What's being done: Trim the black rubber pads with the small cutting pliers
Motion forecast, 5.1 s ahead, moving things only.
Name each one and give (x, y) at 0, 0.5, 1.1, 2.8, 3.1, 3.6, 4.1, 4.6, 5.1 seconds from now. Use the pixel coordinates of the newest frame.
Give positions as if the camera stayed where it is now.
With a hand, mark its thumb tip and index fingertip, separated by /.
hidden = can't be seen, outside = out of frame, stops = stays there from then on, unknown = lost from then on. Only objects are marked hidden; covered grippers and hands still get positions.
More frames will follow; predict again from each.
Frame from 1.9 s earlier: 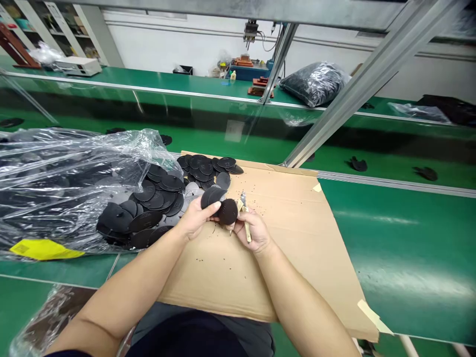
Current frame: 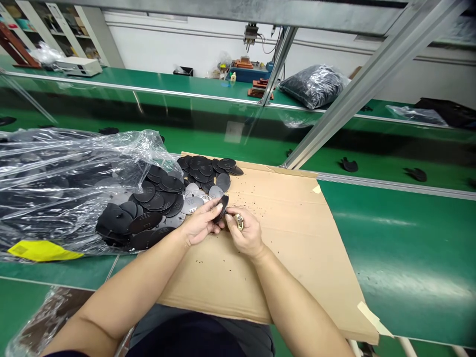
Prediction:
small cutting pliers: (239, 221) (238, 220) (251, 203) (261, 204) (258, 202) (235, 207) (232, 211) stops
stack of black rubber pads: (221, 208) (219, 206) (200, 135) (196, 141) stops
stack of black rubber pads: (289, 153) (289, 153) (289, 153) (283, 158) (265, 148) (211, 194) (209, 198) stops
left hand: (222, 206)/(225, 201) (222, 205)/(221, 197) (212, 142)/(212, 129) (295, 152)/(289, 150) (272, 147)/(264, 145) (211, 193)/(207, 192) (212, 196)/(210, 197) stops
right hand: (228, 217)/(225, 211) (229, 216)/(226, 209) (242, 199)/(241, 196) (258, 199)/(256, 200) (245, 200)/(255, 192) (229, 208)/(230, 194) (228, 211)/(226, 202) (233, 211)/(228, 205) (235, 212)/(229, 206)

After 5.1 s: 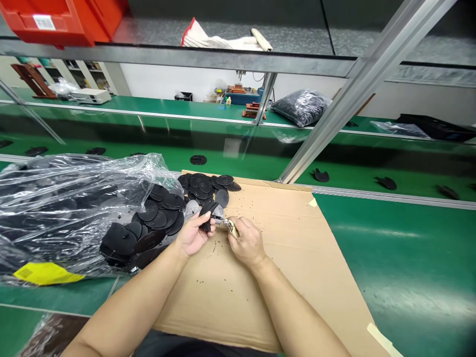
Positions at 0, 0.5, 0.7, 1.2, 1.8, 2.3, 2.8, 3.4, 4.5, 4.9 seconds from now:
small cutting pliers: (231, 227) (237, 224) (234, 227) (225, 231) (222, 234) (223, 235) (234, 225) (221, 210) (232, 217) (234, 217)
stack of black rubber pads: (209, 215) (208, 211) (211, 214) (211, 222) (211, 224) (212, 225) (209, 212) (204, 207) (212, 218) (214, 219)
left hand: (212, 213)/(209, 215) (210, 212)/(205, 211) (210, 211)/(208, 209) (213, 214)/(216, 210) (214, 217)/(218, 213) (215, 217)/(218, 214) (209, 209)/(209, 203) (205, 210)/(203, 207) (216, 218)/(216, 210) (217, 220)/(217, 213)
right hand: (233, 229)/(227, 222) (235, 227)/(230, 221) (232, 229)/(228, 223) (226, 236)/(220, 222) (224, 240)/(216, 227) (226, 240)/(216, 230) (232, 229)/(228, 222) (217, 215)/(219, 212) (220, 218)/(220, 213) (220, 219)/(223, 220)

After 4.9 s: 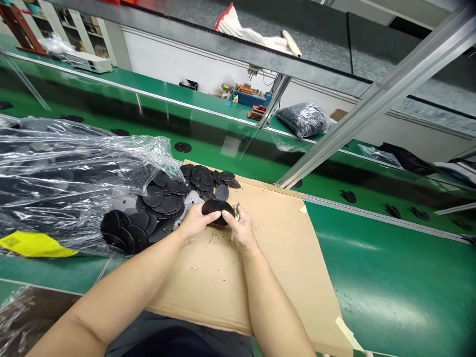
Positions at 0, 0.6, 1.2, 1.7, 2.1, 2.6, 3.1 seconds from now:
small cutting pliers: (237, 212) (235, 213) (234, 214) (230, 220) (229, 221) (255, 210) (254, 211)
stack of black rubber pads: (218, 211) (216, 210) (213, 206) (211, 212) (212, 208) (210, 179) (222, 162)
left hand: (221, 213)/(221, 206) (220, 211)/(218, 203) (218, 206)/(216, 200) (216, 206)/(220, 206) (217, 206)/(220, 205) (231, 184)/(227, 175) (243, 177)/(239, 169)
right hand: (223, 212)/(225, 213) (223, 210)/(225, 211) (225, 210)/(223, 205) (221, 216)/(218, 211) (221, 217)/(217, 214) (250, 203)/(246, 203) (249, 202)/(246, 203)

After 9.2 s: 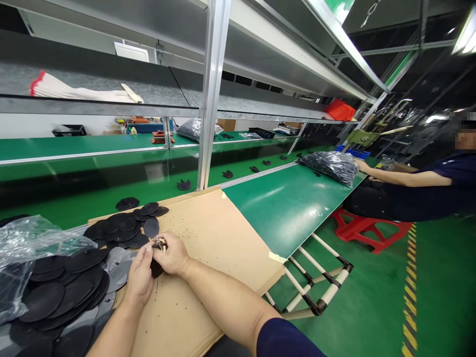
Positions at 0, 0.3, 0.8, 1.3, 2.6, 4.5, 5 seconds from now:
single black rubber pad: (156, 264) (155, 262) (156, 252) (153, 250) (152, 254) (168, 247) hidden
stack of black rubber pads: (184, 184) (184, 184) (184, 184) (184, 184) (184, 184) (150, 195) (144, 212)
left hand: (154, 244)/(157, 240) (155, 246)/(155, 239) (161, 249)/(156, 235) (159, 250)/(155, 236) (154, 257)/(152, 239) (175, 248)/(178, 240) unknown
right hand: (153, 249)/(153, 242) (157, 247)/(155, 240) (158, 240)/(159, 238) (156, 243)/(157, 240) (153, 247)/(154, 242) (142, 193)/(155, 194) unknown

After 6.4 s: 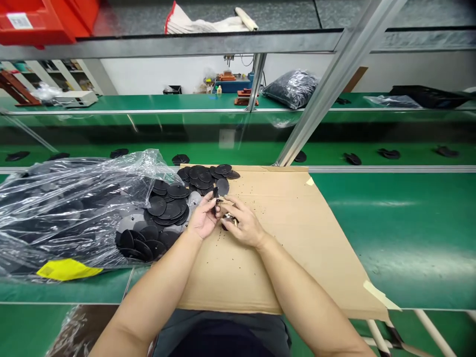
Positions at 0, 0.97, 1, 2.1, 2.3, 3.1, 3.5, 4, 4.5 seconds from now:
small cutting pliers: (230, 217) (229, 203) (229, 203) (229, 203) (230, 205) (230, 206) (233, 204) (232, 206) (222, 212)
right hand: (226, 218)/(221, 205) (228, 208)/(227, 196) (228, 208)/(227, 196) (232, 208)/(226, 199) (229, 210)/(224, 202) (229, 210)/(225, 200) (232, 208)/(229, 196) (232, 208)/(227, 198) (224, 217)/(218, 206)

